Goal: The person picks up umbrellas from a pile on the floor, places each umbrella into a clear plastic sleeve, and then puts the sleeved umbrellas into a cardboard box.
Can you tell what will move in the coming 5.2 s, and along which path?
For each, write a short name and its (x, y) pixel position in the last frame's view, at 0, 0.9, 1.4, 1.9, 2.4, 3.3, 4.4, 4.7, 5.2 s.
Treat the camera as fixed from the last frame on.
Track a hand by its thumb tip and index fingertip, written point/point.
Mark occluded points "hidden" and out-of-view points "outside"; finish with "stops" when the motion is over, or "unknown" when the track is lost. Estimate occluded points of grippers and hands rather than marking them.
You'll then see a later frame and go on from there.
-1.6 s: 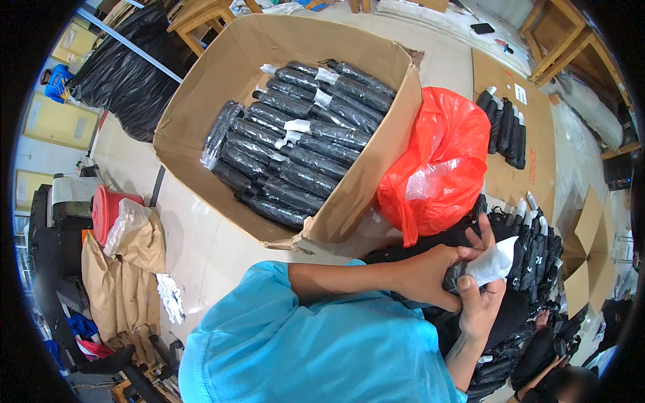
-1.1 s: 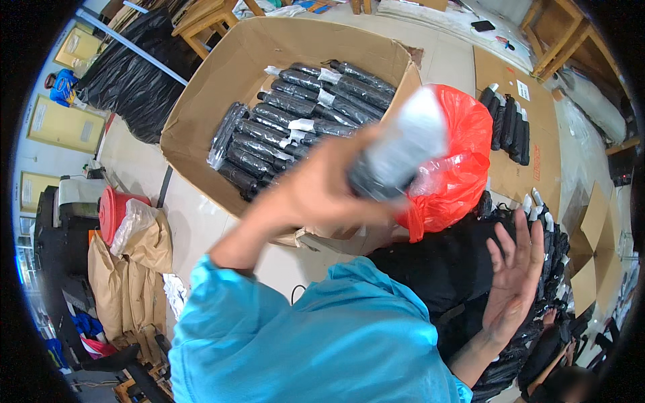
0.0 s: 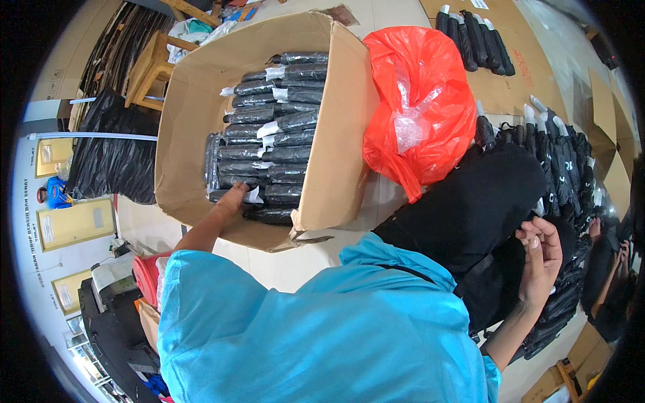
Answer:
black folded umbrella in fabric cover: hidden hidden hidden hidden hidden hidden (544, 325) (535, 331) (531, 368)
left hand: (240, 202)/(246, 188) (232, 190)/(233, 199) (222, 191)/(211, 197) (226, 166)/(213, 163) (262, 77)/(257, 65) (383, 143)/(381, 138) (393, 119)/(392, 119) (389, 124)/(387, 115) (405, 120)/(400, 103)
right hand: (534, 236)/(535, 220) (534, 234)/(532, 222) (531, 237)/(529, 226) (572, 276)/(572, 269) (512, 299)/(512, 299) (488, 337)/(484, 347) (539, 317)/(534, 328) (540, 329)/(536, 328) (515, 394)/(523, 385)

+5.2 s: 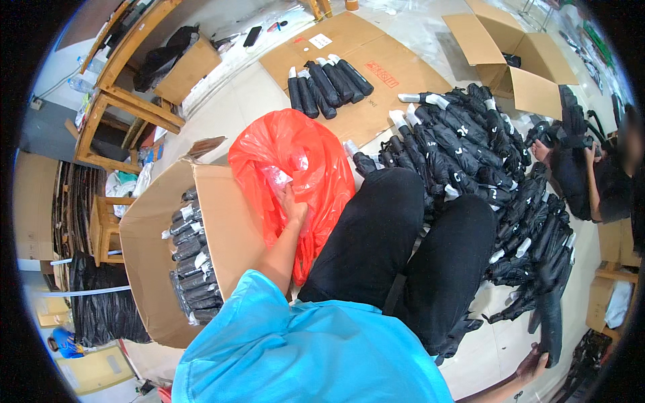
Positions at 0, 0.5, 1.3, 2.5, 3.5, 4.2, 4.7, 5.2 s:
black folded umbrella in fabric cover: (549, 322) (500, 325) (431, 287) (359, 265) (381, 247) (385, 260) (381, 256) (376, 249)
clear plastic sleeve: (283, 183) (285, 192) (340, 187) (361, 208) (315, 183) (311, 188) (317, 188) (313, 178)
left hand: (303, 195)/(291, 184) (280, 196)/(280, 198) (328, 197)/(320, 197) (356, 222)/(375, 213) (334, 190)/(356, 186) (315, 184)/(337, 178) (317, 184)/(339, 180) (331, 192)/(354, 187)
right hand: (546, 355)/(553, 340) (529, 321)/(529, 293) (403, 329)/(414, 297) (377, 307)/(373, 265) (376, 293)/(384, 254) (375, 304)/(379, 270) (371, 301)/(374, 273) (372, 288)/(380, 256)

